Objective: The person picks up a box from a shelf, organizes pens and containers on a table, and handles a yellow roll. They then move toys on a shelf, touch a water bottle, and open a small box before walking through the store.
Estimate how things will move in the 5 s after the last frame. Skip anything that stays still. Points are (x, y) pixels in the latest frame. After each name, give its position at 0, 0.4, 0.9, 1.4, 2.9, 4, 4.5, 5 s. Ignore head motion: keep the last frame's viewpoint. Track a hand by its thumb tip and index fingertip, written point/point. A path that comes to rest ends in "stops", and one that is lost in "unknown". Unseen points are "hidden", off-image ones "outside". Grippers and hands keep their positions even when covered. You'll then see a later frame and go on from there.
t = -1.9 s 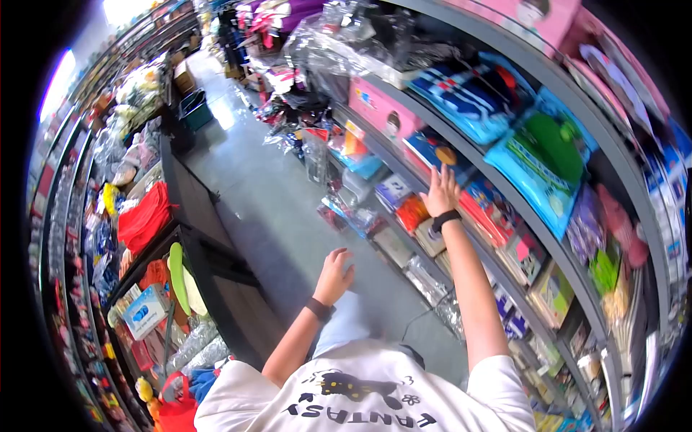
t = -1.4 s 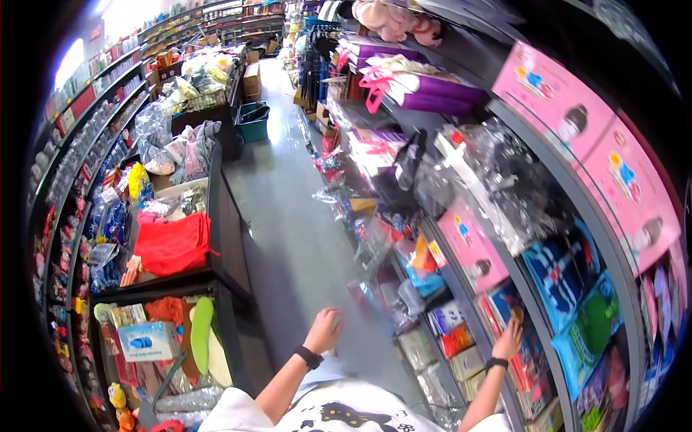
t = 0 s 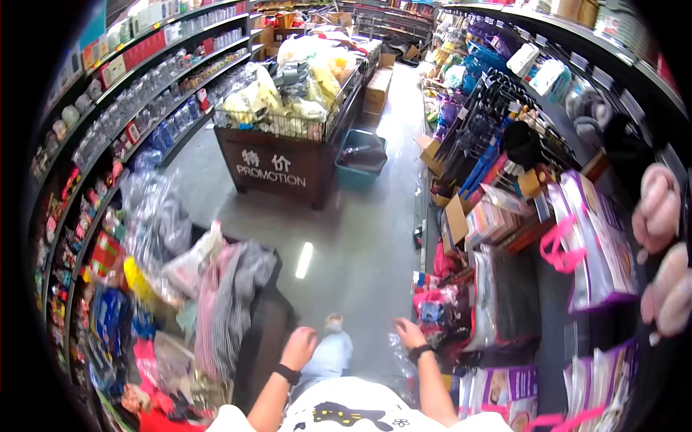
left hand: (315, 339)/(315, 333) (375, 193)/(376, 191) (388, 119)/(388, 119) (395, 84)/(395, 84) (413, 43)/(413, 43) (408, 37)/(407, 38) (397, 35)/(396, 36) (394, 48)/(395, 49)
right hand: (398, 328)/(398, 321) (415, 347)/(415, 350) (435, 196)/(433, 198) (416, 116)/(415, 119) (421, 71)/(420, 72) (412, 54)/(412, 56) (408, 53)/(408, 54) (392, 51)/(392, 52)

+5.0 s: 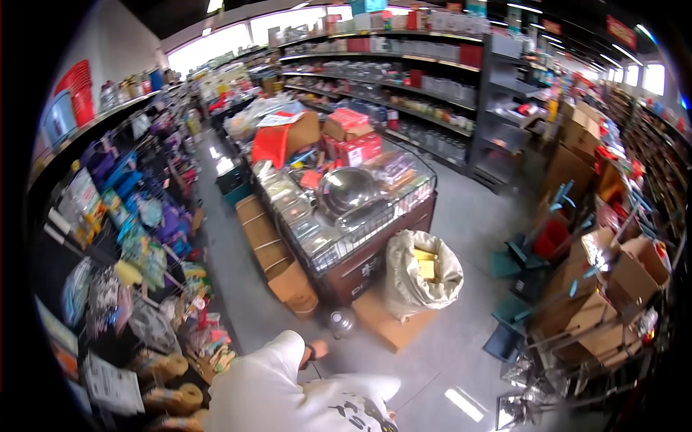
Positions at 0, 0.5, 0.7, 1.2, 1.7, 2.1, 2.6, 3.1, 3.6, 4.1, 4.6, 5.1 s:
left hand: (325, 353)/(322, 355) (413, 348)/(409, 353) (480, 297)/(480, 299) (519, 252)/(517, 251) (510, 201)/(508, 201) (489, 172)/(487, 172) (469, 159)/(467, 159) (440, 145)/(438, 147) (409, 150)/(409, 152) (409, 118)/(409, 120) (410, 135)/(410, 137) (404, 129)/(403, 131)
right hand: (417, 430)/(416, 430) (496, 384)/(491, 383) (526, 368)/(521, 367) (543, 291)/(540, 293) (533, 232)/(530, 235) (519, 205)/(516, 208) (515, 199)/(515, 202) (484, 146)/(486, 148) (468, 93)/(473, 89) (469, 90)/(472, 86) (469, 89)/(471, 85) (461, 85)/(465, 80)

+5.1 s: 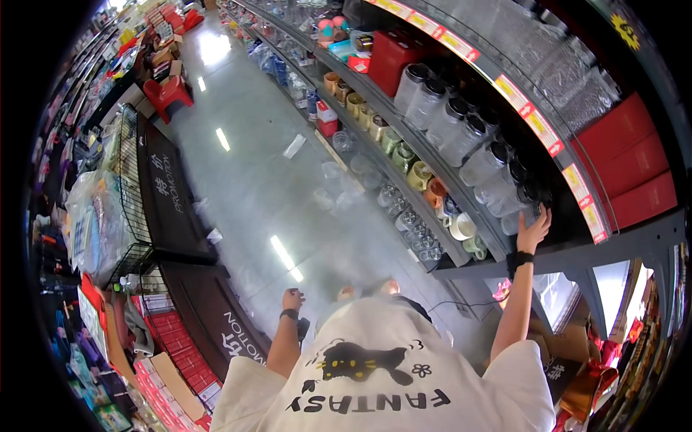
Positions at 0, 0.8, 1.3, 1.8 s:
left hand: (298, 291)/(297, 289) (268, 304)/(270, 305) (231, 175)/(231, 174) (204, 190)/(203, 189)
right hand: (521, 214)/(542, 204) (432, 265)/(445, 257) (305, 133)/(305, 131) (357, 198)/(359, 203)

